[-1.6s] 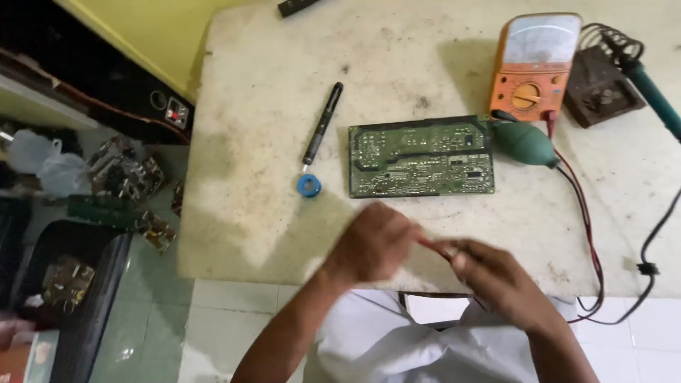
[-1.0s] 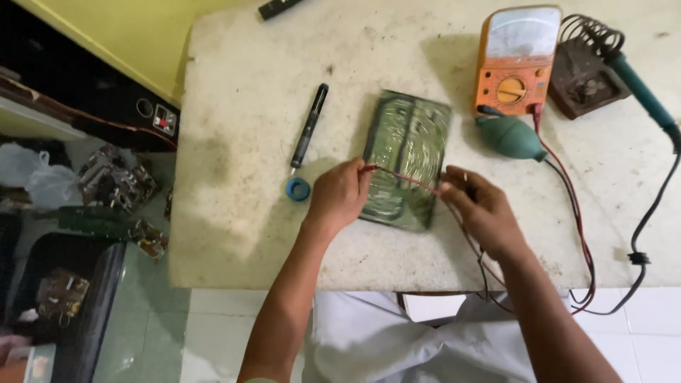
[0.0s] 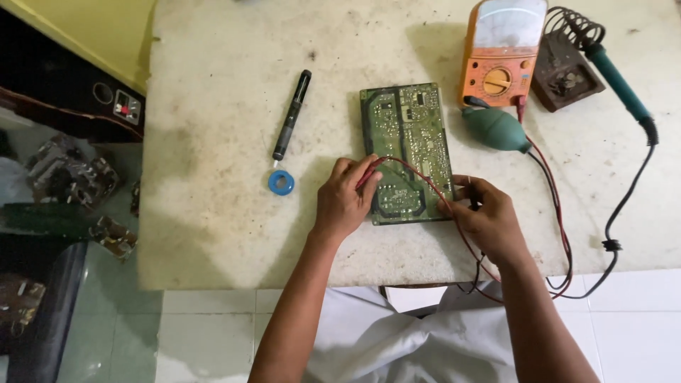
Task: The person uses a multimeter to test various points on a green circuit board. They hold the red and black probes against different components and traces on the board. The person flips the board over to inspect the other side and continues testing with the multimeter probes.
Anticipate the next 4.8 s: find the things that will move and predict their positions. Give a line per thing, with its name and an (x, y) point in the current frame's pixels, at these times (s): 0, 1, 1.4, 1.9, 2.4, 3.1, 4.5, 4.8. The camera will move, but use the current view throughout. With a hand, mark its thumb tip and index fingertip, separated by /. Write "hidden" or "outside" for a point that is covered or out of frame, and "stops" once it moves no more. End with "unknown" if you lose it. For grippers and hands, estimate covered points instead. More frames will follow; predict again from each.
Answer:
red multimeter probe: (365, 176) (356, 155) (351, 160) stops
black multimeter probe: (473, 198) (461, 186) (441, 177) (431, 175) (427, 174) (428, 174) (459, 167) (458, 168)
left hand: (380, 175)/(375, 157) (349, 158)/(342, 158) (359, 158)/(333, 159) (360, 154)/(341, 152) (363, 155)/(347, 154) stops
right hand: (441, 203)/(453, 181) (443, 168)/(431, 158) (422, 172)/(423, 166) (415, 171)/(417, 162) (411, 171)/(413, 158) (412, 172)/(415, 159) (452, 155)/(449, 152) (453, 156)/(449, 153)

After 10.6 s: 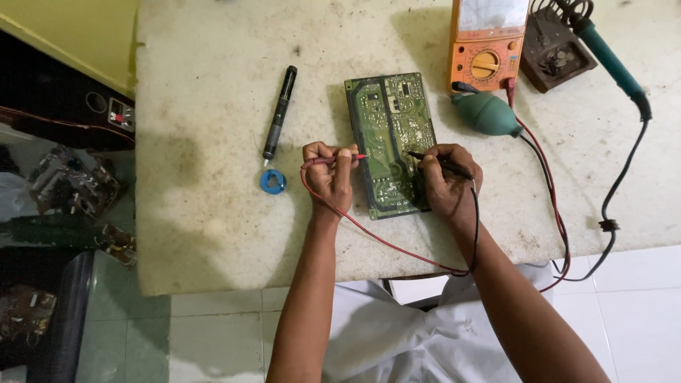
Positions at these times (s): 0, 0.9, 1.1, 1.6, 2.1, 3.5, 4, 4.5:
black multimeter probe: (442, 163) (448, 164) (446, 170) (445, 174) (444, 172) (448, 177) (448, 178) (431, 179)
right hand: (430, 155)/(426, 156) (435, 157)/(432, 155) (436, 162)/(435, 161) (433, 171)/(431, 164) (433, 167)/(431, 164) (436, 169)/(433, 168) (436, 173)/(437, 170) (416, 178)/(417, 171)

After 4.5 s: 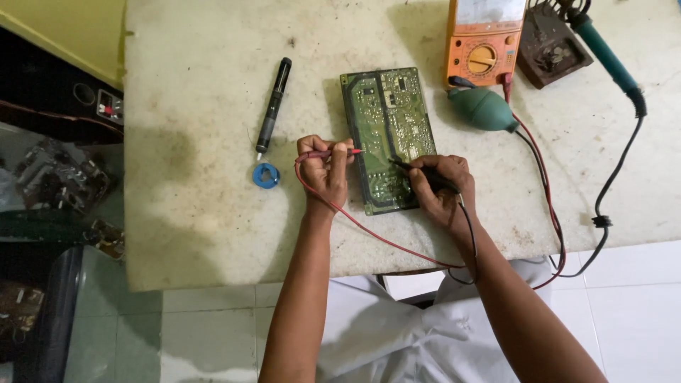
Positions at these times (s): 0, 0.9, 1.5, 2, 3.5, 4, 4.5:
green circuit board: (390, 139) (390, 139) (390, 139) (390, 139) (390, 139) (373, 103) (369, 92)
red multimeter probe: (334, 153) (334, 153) (334, 152) (332, 163) (322, 58) (334, 61) (341, 53)
black multimeter probe: (427, 174) (434, 180) (437, 180) (464, 173) (433, 114) (424, 74) (408, 68)
left hand: (341, 143)/(328, 149) (341, 144)/(328, 150) (339, 143)/(327, 147) (342, 153)/(328, 153) (329, 46)/(325, 50) (346, 52)/(337, 52) (355, 46)/(345, 45)
right hand: (411, 173)/(413, 165) (417, 173)/(416, 167) (423, 172)/(421, 168) (447, 165)/(441, 160) (426, 101)/(422, 96) (406, 69)/(403, 66) (393, 68)/(392, 61)

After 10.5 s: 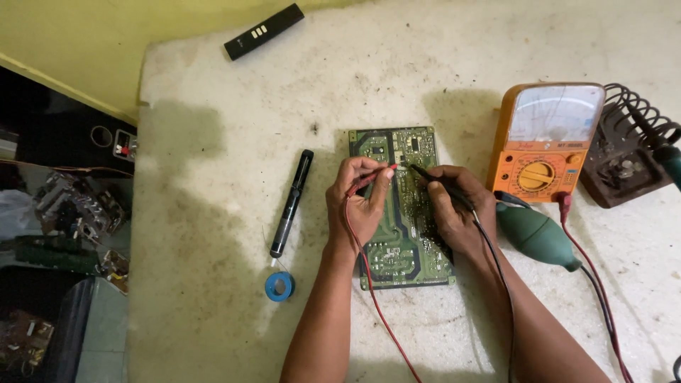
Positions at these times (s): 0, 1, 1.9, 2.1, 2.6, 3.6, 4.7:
green circuit board: (399, 207) (392, 190) (393, 188) (392, 189) (348, 166) (334, 166) (315, 209)
red multimeter probe: (373, 176) (324, 183) (322, 184) (323, 184) (275, 213) (258, 220) (340, 161)
black multimeter probe: (443, 185) (478, 176) (479, 175) (478, 176) (452, 192) (454, 203) (410, 327)
left hand: (392, 171)/(376, 168) (349, 168)/(340, 164) (348, 166)/(325, 151) (347, 166)/(325, 152) (293, 162)/(279, 160) (270, 162)/(257, 160) (322, 161)/(345, 170)
right hand: (434, 183)/(430, 172) (435, 182)/(459, 164) (440, 181)/(466, 161) (441, 183)/(465, 162) (424, 204)/(423, 180) (424, 222)/(424, 199) (354, 326)/(368, 326)

